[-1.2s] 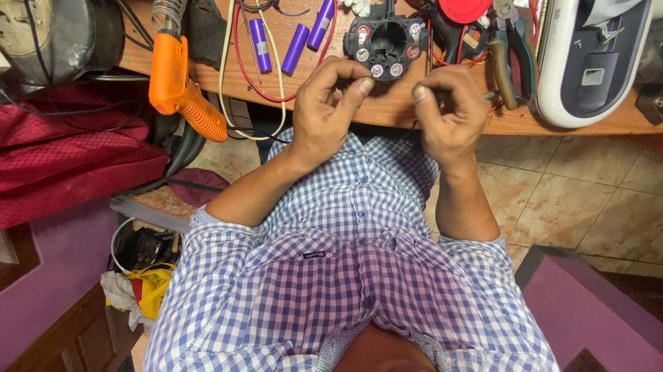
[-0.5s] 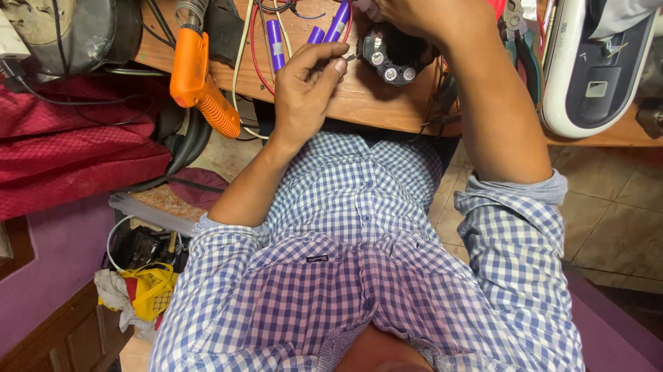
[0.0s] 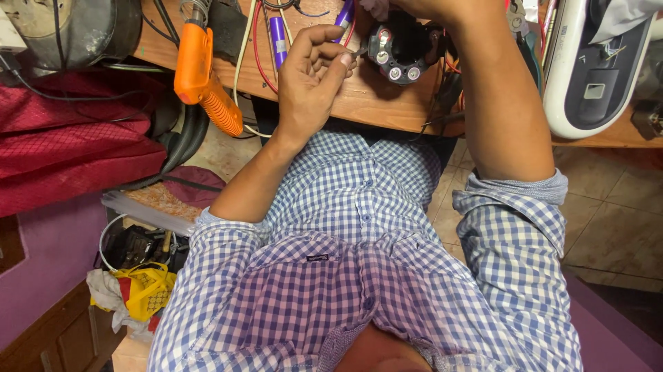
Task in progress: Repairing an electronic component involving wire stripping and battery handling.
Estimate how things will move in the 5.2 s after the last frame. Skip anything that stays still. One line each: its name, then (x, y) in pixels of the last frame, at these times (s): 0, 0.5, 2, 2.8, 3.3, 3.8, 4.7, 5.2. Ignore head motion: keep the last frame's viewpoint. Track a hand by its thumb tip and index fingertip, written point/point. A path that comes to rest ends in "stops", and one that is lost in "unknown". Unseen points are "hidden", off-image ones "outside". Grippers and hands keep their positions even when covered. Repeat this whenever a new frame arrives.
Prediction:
small metal strip: (358, 54) (365, 60) (403, 114) (399, 110) (401, 98) (399, 86) (401, 85) (399, 80)
left hand: (346, 55)/(340, 32) (352, 64)/(343, 38) (393, 109)/(398, 112) (391, 101)/(393, 111) (361, 82)/(370, 95) (382, 92)/(361, 43) (392, 83)/(364, 33) (390, 83)/(365, 27)

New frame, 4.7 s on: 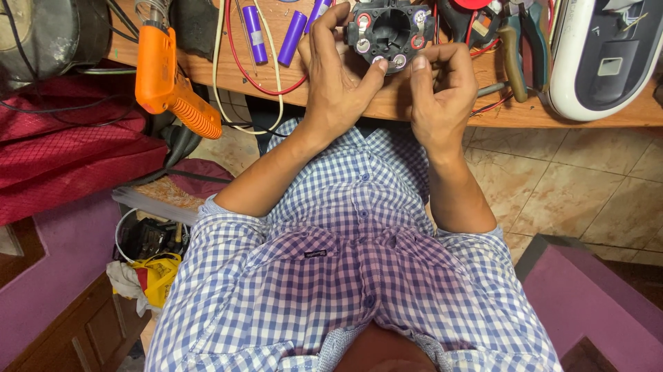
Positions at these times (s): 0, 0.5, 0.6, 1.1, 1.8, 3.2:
small metal strip: (392, 64) (390, 59) (389, 59) (392, 61) (389, 59) (398, 48)
black round battery holder with cells: (391, 34) (391, 29) (391, 28) (392, 30) (389, 31) (396, 20)
left hand: (381, 64)/(346, 9) (380, 63)/(347, 1) (381, 61)/(352, 0) (381, 60)/(362, 6) (377, 60)/(355, 4) outside
right hand: (418, 58)/(423, 60) (402, 56)/(438, 32) (401, 54)/(437, 23) (405, 54)/(438, 19) (420, 51)/(438, 22) unknown

